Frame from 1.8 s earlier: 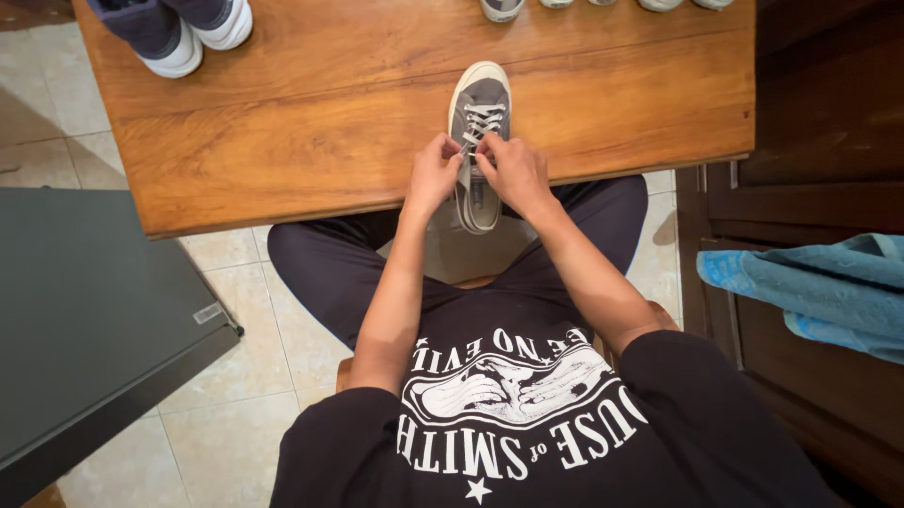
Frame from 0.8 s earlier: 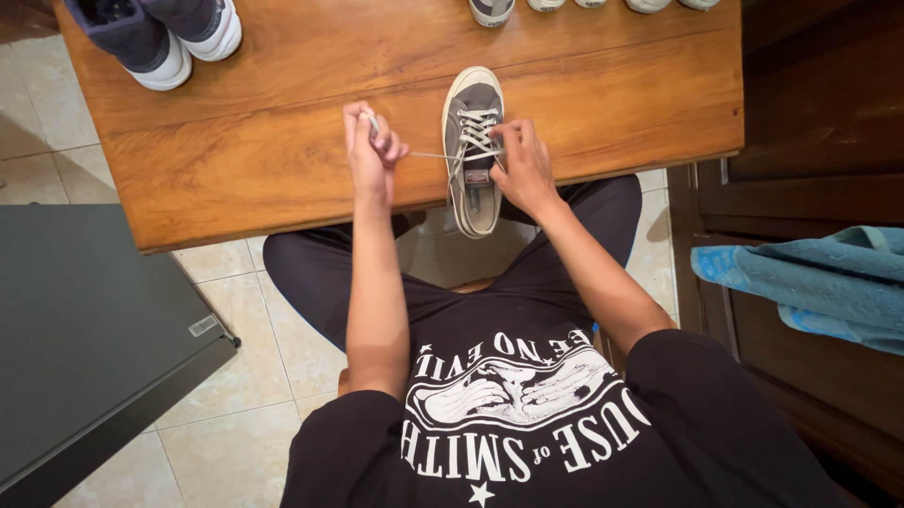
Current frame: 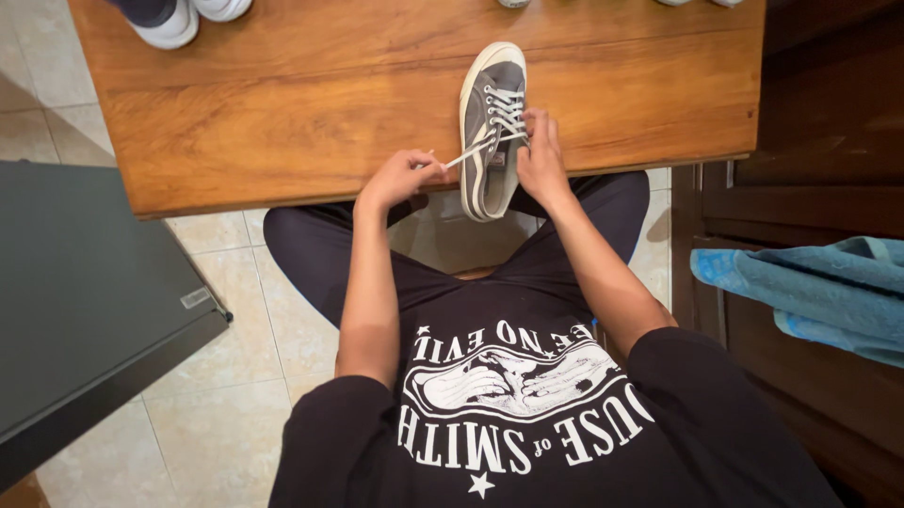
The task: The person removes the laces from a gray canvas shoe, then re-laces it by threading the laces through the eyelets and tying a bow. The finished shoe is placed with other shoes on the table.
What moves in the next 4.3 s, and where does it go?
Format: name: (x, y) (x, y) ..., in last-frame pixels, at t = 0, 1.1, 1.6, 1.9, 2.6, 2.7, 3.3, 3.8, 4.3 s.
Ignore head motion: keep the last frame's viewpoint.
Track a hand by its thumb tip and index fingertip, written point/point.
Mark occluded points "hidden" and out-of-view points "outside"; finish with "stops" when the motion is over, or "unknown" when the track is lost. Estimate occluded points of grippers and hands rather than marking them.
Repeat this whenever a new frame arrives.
gray canvas shoe: (492, 131) (486, 152) (483, 162) (483, 162) (489, 147) stops
white shoelace: (501, 119) (487, 128) (477, 124) (492, 148) (493, 130) (496, 130) (494, 130) stops
left hand: (439, 170)/(441, 179) (458, 214)/(432, 153) (479, 154)/(470, 135) (488, 138)/(492, 148) (469, 103)/(480, 111) (476, 135)/(492, 136) (479, 174)/(492, 174) (501, 156)/(492, 156) (499, 153)/(494, 154)
right hand: (527, 149)/(526, 112) (474, 171)/(472, 155) (465, 143)/(463, 122) (529, 95)/(535, 74) (507, 160)/(516, 144) (510, 160)/(514, 147) (512, 159)/(513, 144) stops

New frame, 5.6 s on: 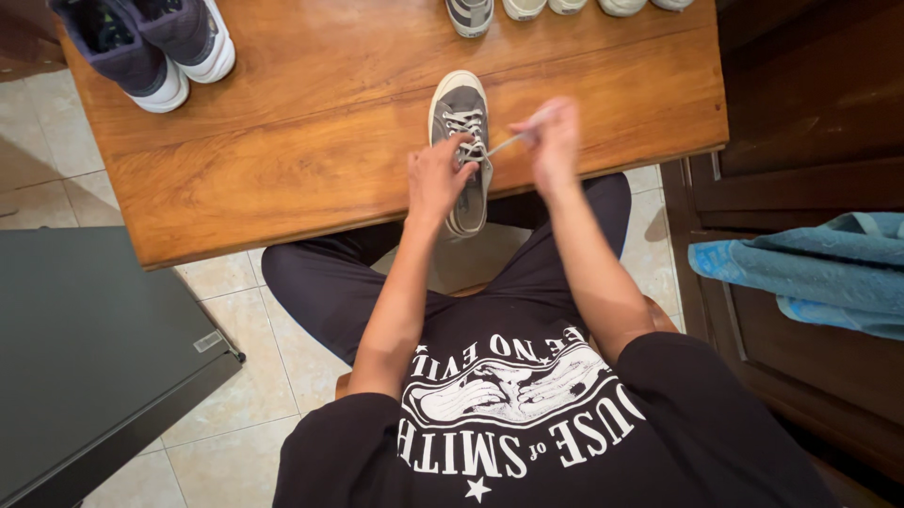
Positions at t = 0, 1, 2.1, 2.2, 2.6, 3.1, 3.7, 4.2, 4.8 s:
left hand: (475, 169)/(471, 142) (454, 172)/(444, 165) (407, 149)/(410, 148) (390, 151)/(391, 148) (444, 199)/(441, 196) (443, 203)/(443, 201) (472, 141)/(468, 136) (434, 157)/(439, 154) (469, 168)/(463, 143)
right hand: (552, 104)/(545, 107) (460, 169)/(466, 164) (476, 168)/(460, 150) (482, 169)/(465, 151) (482, 160)/(462, 138) (451, 168)/(438, 154) (464, 110)/(454, 112) (484, 122)/(470, 126) (467, 152)/(472, 136)

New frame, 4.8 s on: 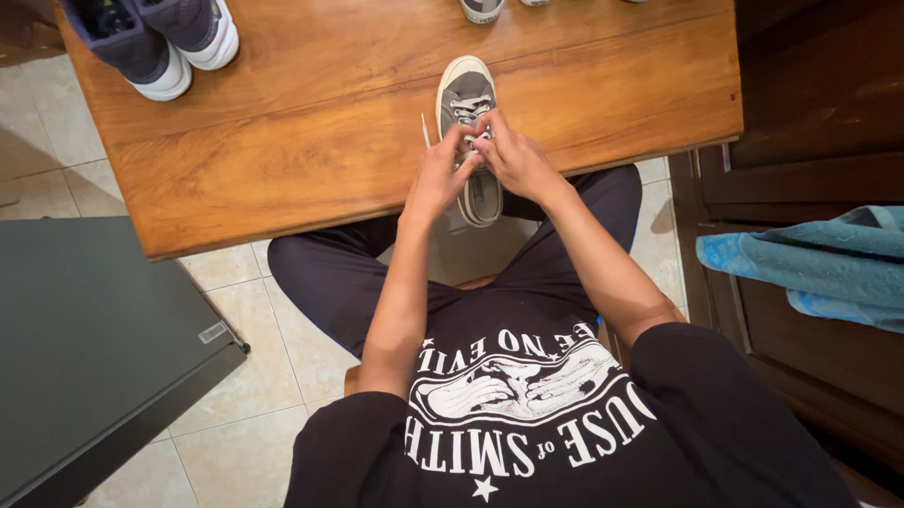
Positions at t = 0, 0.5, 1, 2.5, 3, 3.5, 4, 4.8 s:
gray canvas shoe: (470, 141) (468, 137) (466, 135) (462, 140) (463, 136) (458, 131) stops
white shoelace: (472, 119) (469, 120) (469, 117) (460, 122) (463, 119) (458, 116) (458, 119) (449, 114)
left hand: (479, 155)/(474, 130) (485, 157)/(480, 156) (490, 148)/(485, 150) (454, 155)/(440, 142) (457, 156)/(445, 141) (446, 155)/(438, 138) (431, 147)/(425, 154) (444, 165)/(425, 130)
right hand: (478, 138)/(483, 122) (497, 156)/(504, 142) (502, 154)/(507, 146) (512, 142)/(515, 144) (469, 156)/(479, 131) (492, 145)/(502, 135) (488, 145)/(503, 138) (487, 157)/(496, 114)

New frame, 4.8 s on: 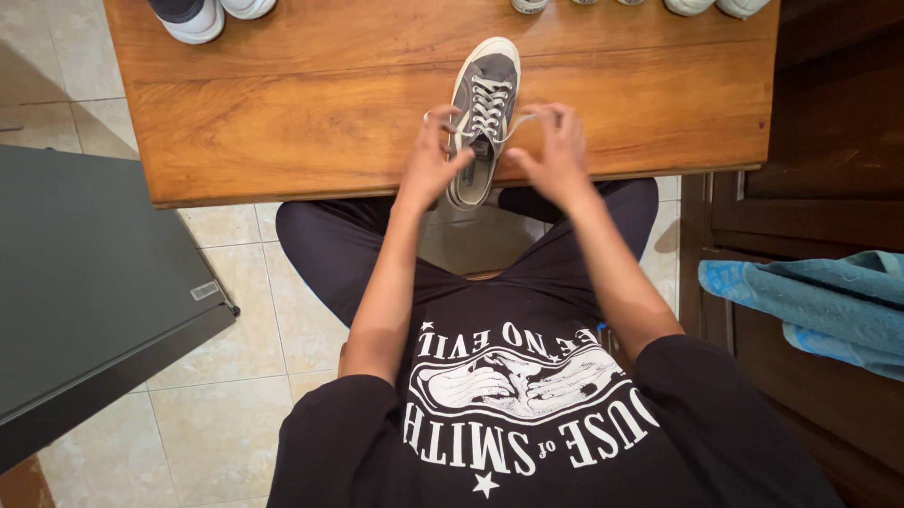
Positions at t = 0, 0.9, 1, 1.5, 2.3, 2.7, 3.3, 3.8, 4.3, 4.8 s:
left hand: (467, 155)/(453, 117) (470, 143)/(468, 126) (474, 142)/(472, 134) (468, 142)/(474, 134) (472, 136)/(472, 129) (468, 135)/(474, 125) (469, 131)/(465, 119) (480, 137)/(460, 137) (466, 144)/(449, 145) (464, 128)/(473, 135)
right hand: (512, 153)/(529, 112) (480, 142)/(479, 131) (481, 144)/(481, 133) (480, 148)/(475, 136) (484, 144)/(487, 130) (487, 139)/(486, 130) (484, 144)/(509, 137) (502, 149)/(514, 137) (518, 142)/(525, 144) (569, 120)/(560, 124)

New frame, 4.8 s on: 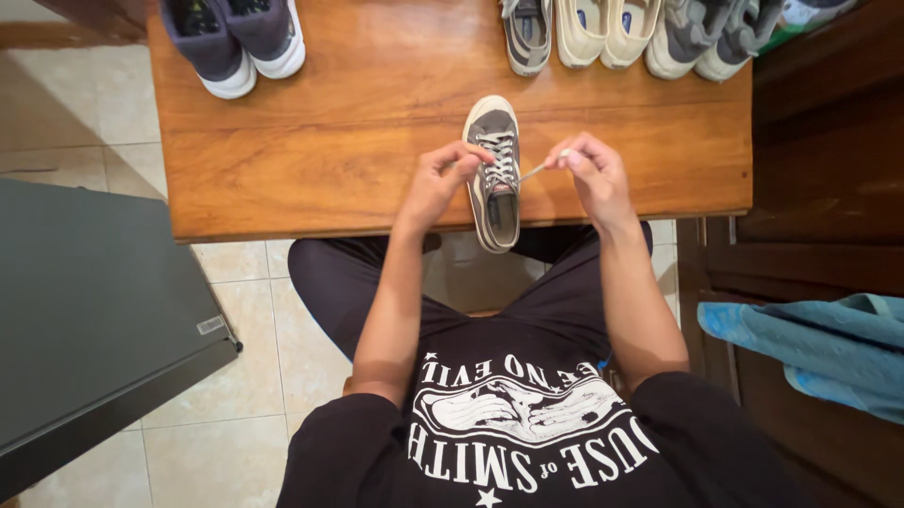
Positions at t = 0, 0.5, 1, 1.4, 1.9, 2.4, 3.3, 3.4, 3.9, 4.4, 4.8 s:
left hand: (475, 162)/(483, 169) (493, 145)/(493, 123) (508, 159)/(500, 125) (504, 166)/(480, 132) (507, 154)/(492, 151) (388, 149)/(372, 147) (466, 159)/(468, 168) (470, 158)/(475, 168) (491, 163)/(494, 170) (487, 164)/(492, 162) (484, 162)/(488, 158)
right hand: (572, 157)/(564, 160) (526, 154)/(531, 124) (516, 155)/(516, 144) (512, 160)/(514, 152) (515, 142)/(513, 145) (573, 172)/(571, 151) (526, 189)/(524, 190) (524, 188)/(518, 186) (507, 166)/(506, 159) (505, 171)/(512, 157) (530, 170)/(534, 165)

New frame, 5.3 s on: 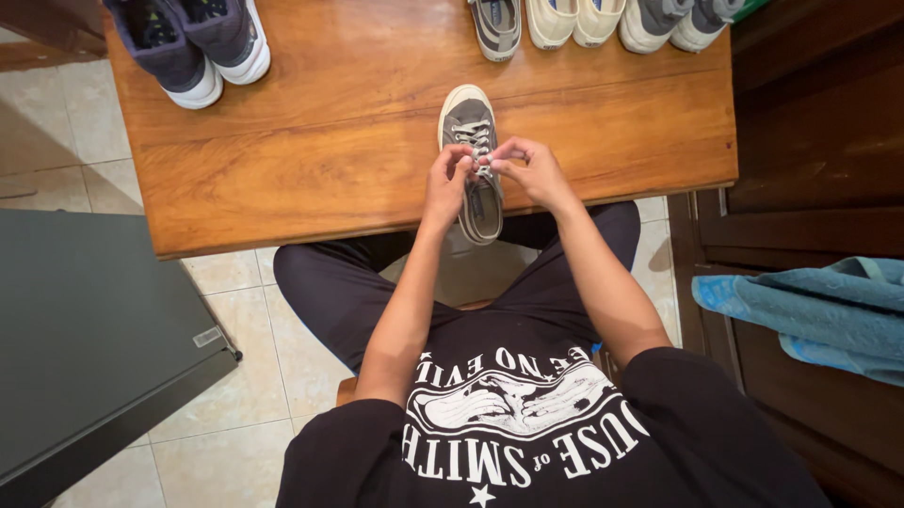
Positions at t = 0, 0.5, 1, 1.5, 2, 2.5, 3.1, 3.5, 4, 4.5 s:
left hand: (468, 156)/(472, 153) (475, 161)/(470, 148) (478, 165)/(477, 149) (470, 165)/(467, 157) (484, 173)/(476, 166) (453, 179)/(445, 179) (439, 177)/(430, 177) (459, 160)/(458, 155) (485, 169)/(476, 167) (471, 183)/(462, 171)
right hand: (492, 167)/(492, 160) (493, 177)/(490, 166) (484, 164)/(487, 155) (483, 160)/(485, 166) (484, 155)/(488, 169) (514, 148)/(520, 139) (517, 152)/(527, 143) (502, 156)/(496, 150) (501, 161)/(503, 155) (484, 176)/(477, 164)

